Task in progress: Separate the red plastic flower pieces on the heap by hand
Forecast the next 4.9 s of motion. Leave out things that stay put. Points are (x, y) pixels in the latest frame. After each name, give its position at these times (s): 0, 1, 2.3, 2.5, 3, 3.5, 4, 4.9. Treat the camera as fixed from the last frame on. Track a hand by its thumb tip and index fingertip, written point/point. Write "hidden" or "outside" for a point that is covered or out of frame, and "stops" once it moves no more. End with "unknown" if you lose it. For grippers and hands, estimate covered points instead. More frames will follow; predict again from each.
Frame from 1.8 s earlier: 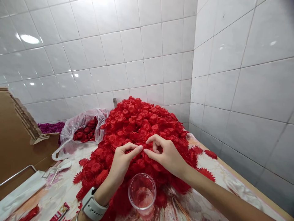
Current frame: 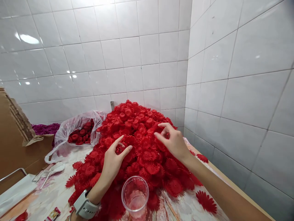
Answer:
left hand: (130, 146)/(125, 138) (139, 153)/(142, 155) (138, 151)/(137, 155) (140, 152)/(138, 158) (143, 155)/(141, 160) (131, 148)/(128, 153) (135, 155)/(131, 161) (134, 155)/(131, 159)
right hand: (159, 131)/(160, 128) (143, 156)/(139, 155) (151, 142)/(154, 136) (147, 148)/(146, 144) (143, 156)/(141, 152) (152, 142)/(151, 136) (142, 159)/(134, 159) (160, 134)/(162, 133)

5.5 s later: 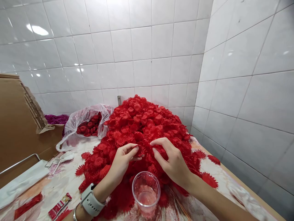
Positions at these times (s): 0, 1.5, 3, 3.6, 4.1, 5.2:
left hand: (142, 148)/(140, 149) (145, 150)/(142, 142) (147, 153)/(142, 145) (147, 156)/(142, 150) (147, 157)/(142, 149) (136, 153)/(132, 147)
right hand: (156, 149)/(151, 148) (158, 144)/(160, 136) (152, 151)/(149, 144) (147, 159)/(146, 150) (164, 136)/(168, 131) (172, 120)/(180, 117)

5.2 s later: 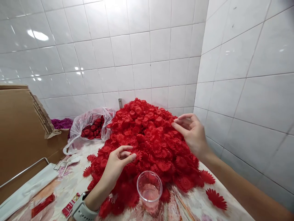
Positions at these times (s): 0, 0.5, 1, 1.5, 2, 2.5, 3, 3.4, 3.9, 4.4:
red plastic flower piece: hidden (142, 142) (144, 147) (144, 148) (142, 151) (145, 148) hidden hidden hidden hidden
left hand: (140, 154)/(135, 149) (141, 148)/(137, 142) (146, 149)/(140, 144) (146, 149)/(141, 146) (148, 154)/(136, 151) (148, 151)/(140, 147) (132, 152)/(127, 148) (128, 142)/(124, 142) (125, 149)/(125, 147) (147, 143)/(141, 137)
right hand: (171, 123)/(179, 121) (153, 142)/(148, 141) (151, 151)/(148, 147) (150, 153)/(148, 150) (148, 158)/(146, 151) (150, 149)/(154, 146) (156, 126)/(160, 123) (150, 139)/(149, 136) (140, 142)/(136, 138) (153, 141)/(154, 133)

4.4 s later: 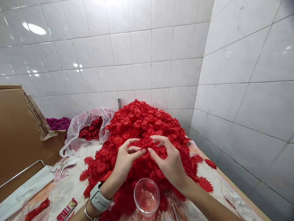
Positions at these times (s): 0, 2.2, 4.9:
right hand: (152, 147)/(153, 140) (206, 194)/(203, 184) (209, 197)/(202, 186)

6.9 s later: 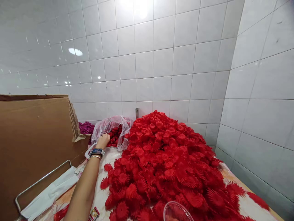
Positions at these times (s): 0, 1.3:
left hand: (112, 138)/(111, 134) (156, 210)/outside

